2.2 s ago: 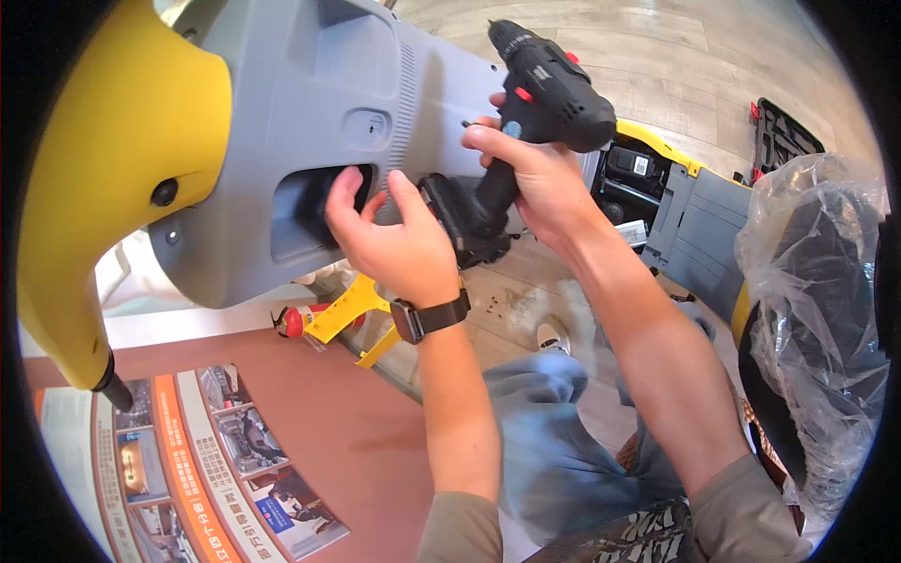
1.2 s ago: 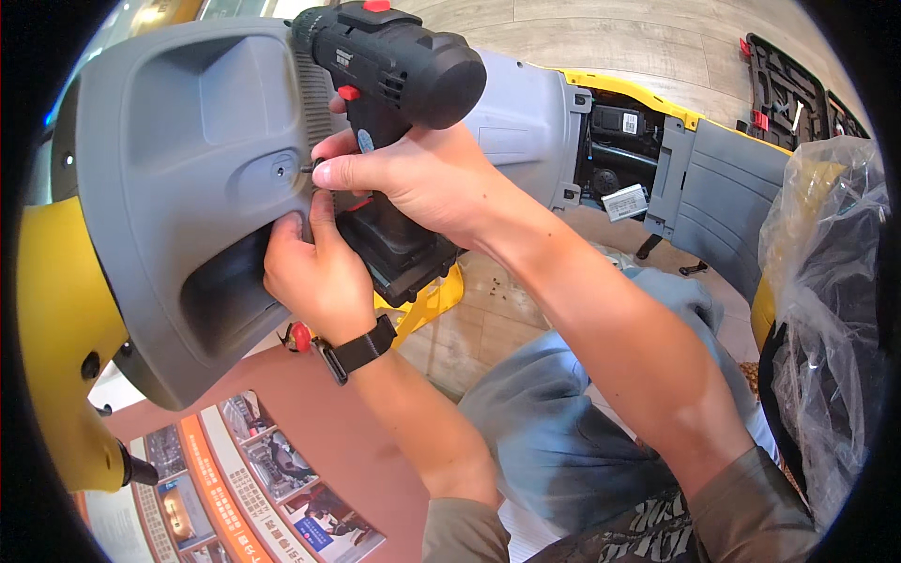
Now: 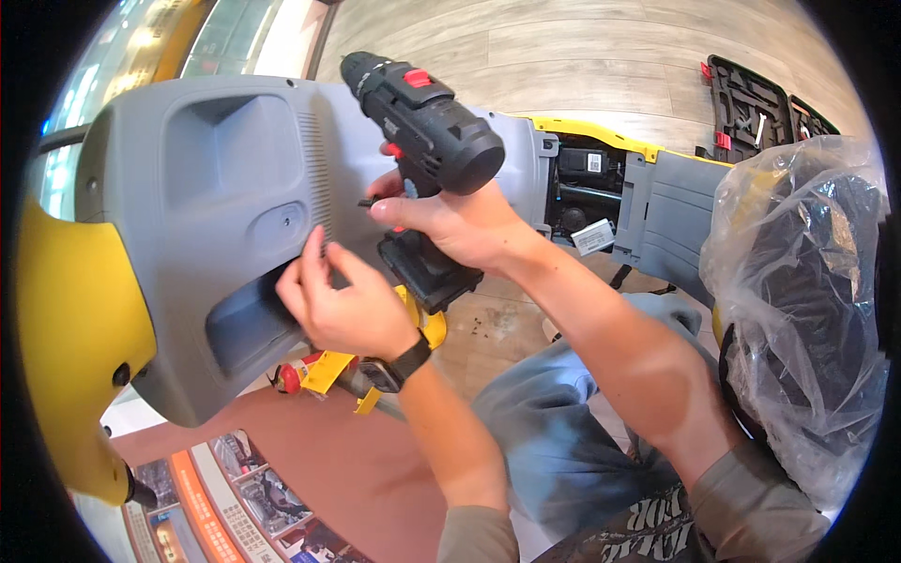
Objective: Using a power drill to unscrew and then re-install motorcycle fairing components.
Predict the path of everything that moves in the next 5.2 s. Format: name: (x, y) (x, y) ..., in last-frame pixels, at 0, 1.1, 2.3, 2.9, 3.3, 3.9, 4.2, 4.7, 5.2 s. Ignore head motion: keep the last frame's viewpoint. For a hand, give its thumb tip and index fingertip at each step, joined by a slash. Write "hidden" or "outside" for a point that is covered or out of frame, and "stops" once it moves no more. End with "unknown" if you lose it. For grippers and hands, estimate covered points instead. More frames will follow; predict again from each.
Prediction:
black cordless power drill: (425, 158) (426, 155) (348, 193) (481, 212) (471, 236) (469, 260) (464, 265) (473, 261) (472, 251)
small black screw: (366, 203) (365, 203) hidden (301, 221) (290, 231) (296, 228) (301, 221) stops
left hand: (327, 249)/(317, 233) (339, 244)/(346, 229) (325, 237)/(351, 206) (298, 234)/(302, 219) (290, 233)/(297, 220) (286, 245)/(294, 224) (287, 239)/(298, 211) stops
right hand: (379, 216)/(380, 151) (379, 215)/(383, 156) (356, 225)/(364, 164) (442, 273)/(437, 219) (461, 308)/(451, 261) (470, 331)/(452, 288) (475, 331)/(455, 291) (473, 319)/(462, 295) (475, 309)/(469, 297)

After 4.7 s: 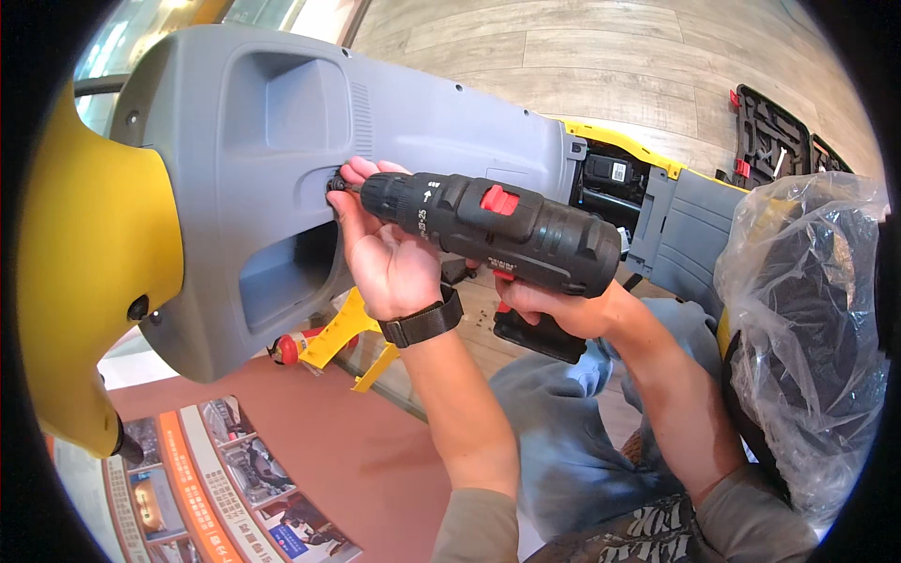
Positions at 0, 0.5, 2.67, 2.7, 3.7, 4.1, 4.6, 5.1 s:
black cordless power drill: (507, 242) (508, 232) (512, 230) (511, 230) (509, 231) (504, 229) (483, 237) (502, 228)
small black screw: (336, 183) (341, 180) (342, 178) (341, 178) (338, 181) (335, 180) (321, 194) (335, 181)
left hand: (323, 197)/(336, 175) (327, 197)/(338, 172) (371, 184)/(351, 223) (370, 184)/(351, 224) (364, 194)/(348, 222) (362, 195)/(348, 223) (352, 211)/(338, 233) (370, 189)/(349, 222)
right hand: (499, 298)/(491, 273) (504, 288)/(499, 276) (516, 287)/(482, 260) (516, 288)/(482, 261) (509, 290)/(484, 269) (505, 290)/(477, 266) (486, 297)/(457, 276) (503, 286)/(474, 263)

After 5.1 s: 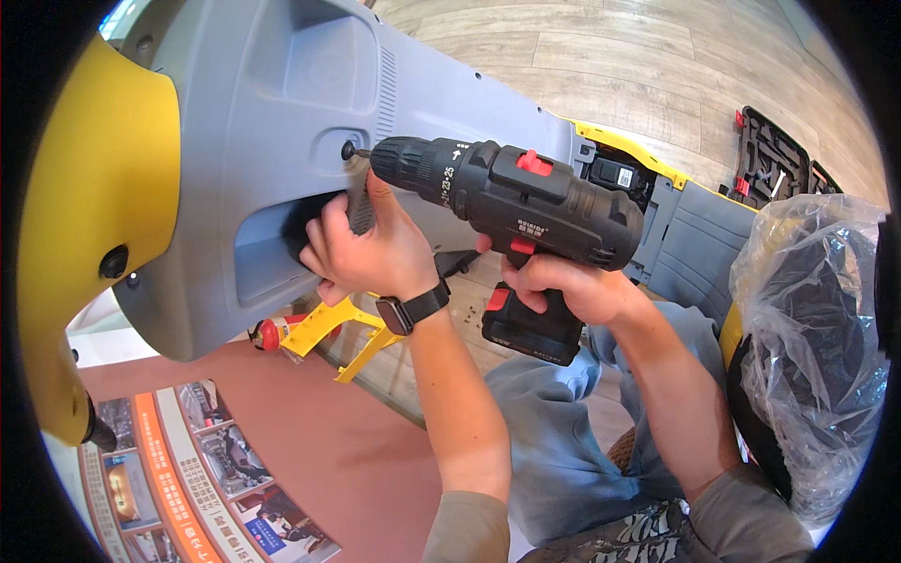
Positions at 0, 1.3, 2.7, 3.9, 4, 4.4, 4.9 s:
black cordless power drill: (524, 217) (560, 267) (443, 421) (528, 385) (529, 365) (496, 322) (480, 325)
small black screw: (349, 151) (368, 136) (368, 136) hidden hidden hidden hidden
left hand: (382, 166)/(354, 200) (413, 202)/(366, 190) (352, 399)/(369, 421) (417, 442)/(423, 453) (437, 442)/(441, 451) (473, 455)/(479, 458) (488, 445)/(491, 446)
right hand: (521, 276)/(490, 251) (562, 242)/(535, 205) (419, 403)/(425, 403) (569, 378)/(561, 351) (571, 369)/(568, 341) (526, 321)/(526, 289) (543, 394)/(540, 385)

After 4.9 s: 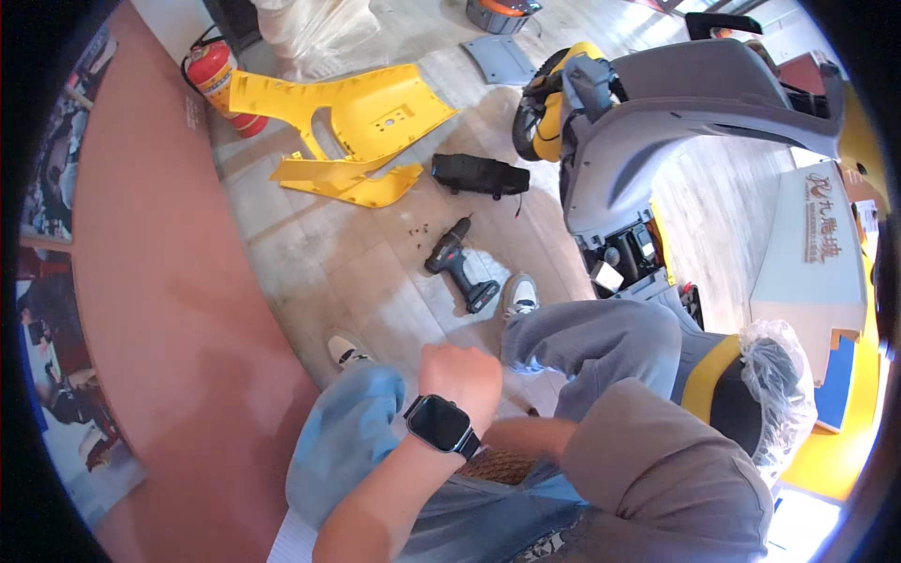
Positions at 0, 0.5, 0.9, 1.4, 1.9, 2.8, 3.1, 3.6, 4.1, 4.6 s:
long narrow yellow trim panel: (363, 187) (363, 187) (363, 187) (363, 187) (347, 184) (355, 225) (345, 248) (513, 357) (774, 392) (652, 283)
woven wicker stool: (500, 462) (504, 460) (527, 429) (478, 428) (459, 430) stops
left hand: (478, 379)/(472, 382) (472, 388)/(465, 393) (468, 377)/(466, 384) (423, 310)/(422, 319) (411, 297)/(411, 305) (413, 322)/(414, 330) (376, 303)/(371, 313) (414, 245)/(379, 241) (617, 315)/(696, 290) (577, 242)/(542, 198)
right hand: (428, 360)/(426, 348) (456, 397)/(455, 388) (482, 423)/(481, 417) (448, 356)/(448, 353) (383, 210)/(384, 204) (393, 277)/(387, 250) (372, 296)/(378, 271) (489, 368)/(476, 327) (724, 360)/(629, 340) (606, 323)/(595, 333)

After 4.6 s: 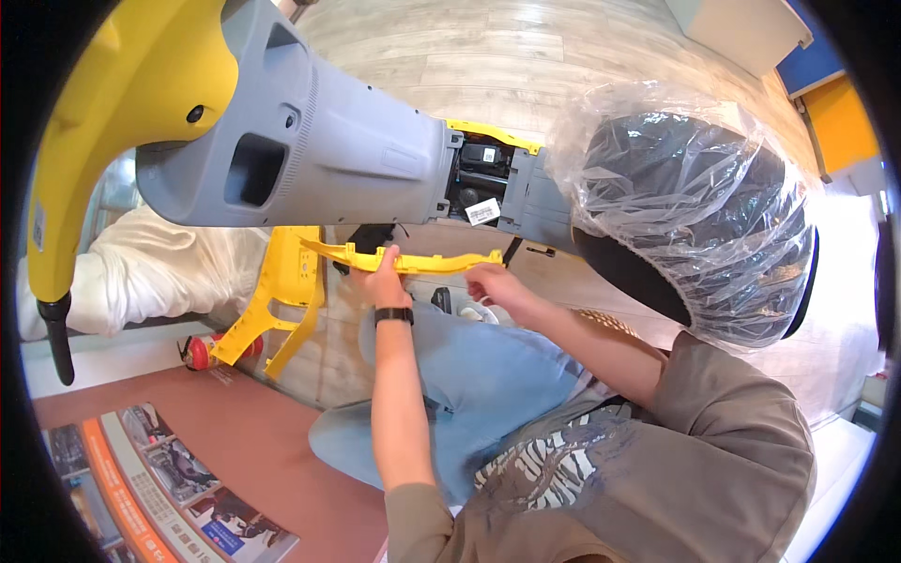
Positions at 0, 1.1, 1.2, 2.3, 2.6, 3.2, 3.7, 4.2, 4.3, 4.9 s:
long narrow yellow trim panel: (401, 262) (424, 260) (437, 255) (450, 230) (452, 229) (443, 225) stops
left hand: (397, 250)/(362, 247) (406, 249)/(404, 249) (412, 241)/(414, 240) (443, 222)/(441, 224) (443, 221)/(438, 226) (447, 230)/(427, 225) (445, 234)/(427, 229) (445, 235)/(435, 232) (449, 230)/(438, 225) (454, 226)/(442, 216)
right hand: (466, 274)/(470, 287) (505, 243)/(494, 247) (508, 240)/(500, 244) (524, 227)/(514, 233) (510, 229)/(506, 232) (500, 227)/(497, 229) (500, 229)/(494, 232) (503, 233)/(498, 238) (505, 227)/(500, 233) (510, 222)/(504, 228)

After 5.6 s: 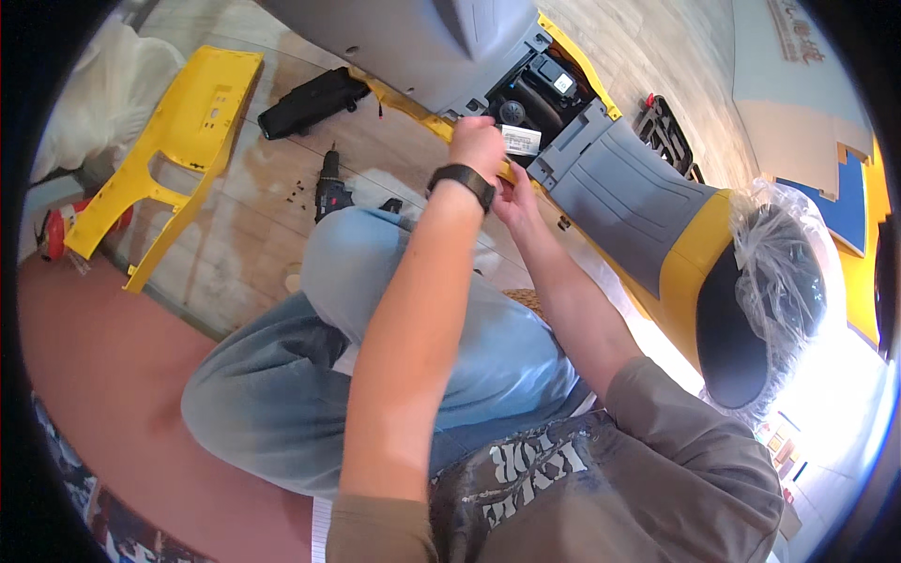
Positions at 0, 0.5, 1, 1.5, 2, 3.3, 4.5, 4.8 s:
long narrow yellow trim panel: (442, 131) (456, 121) (470, 125) (479, 128) (475, 130) (476, 121) (472, 118) (482, 117)
left hand: (498, 133)/(490, 117) (305, 243)/(309, 229) (460, 144)/(445, 150) (506, 158)/(500, 142) (499, 161)/(494, 140) (439, 123)/(456, 108) (435, 117)/(445, 106) (492, 133)/(451, 112)
right hand: (512, 161)/(502, 160) (528, 148)/(519, 151) (545, 167)/(536, 168) (550, 176)/(540, 179) (544, 176)/(535, 181) (550, 176)/(534, 181) (553, 179)/(537, 184) (559, 184)/(543, 186)

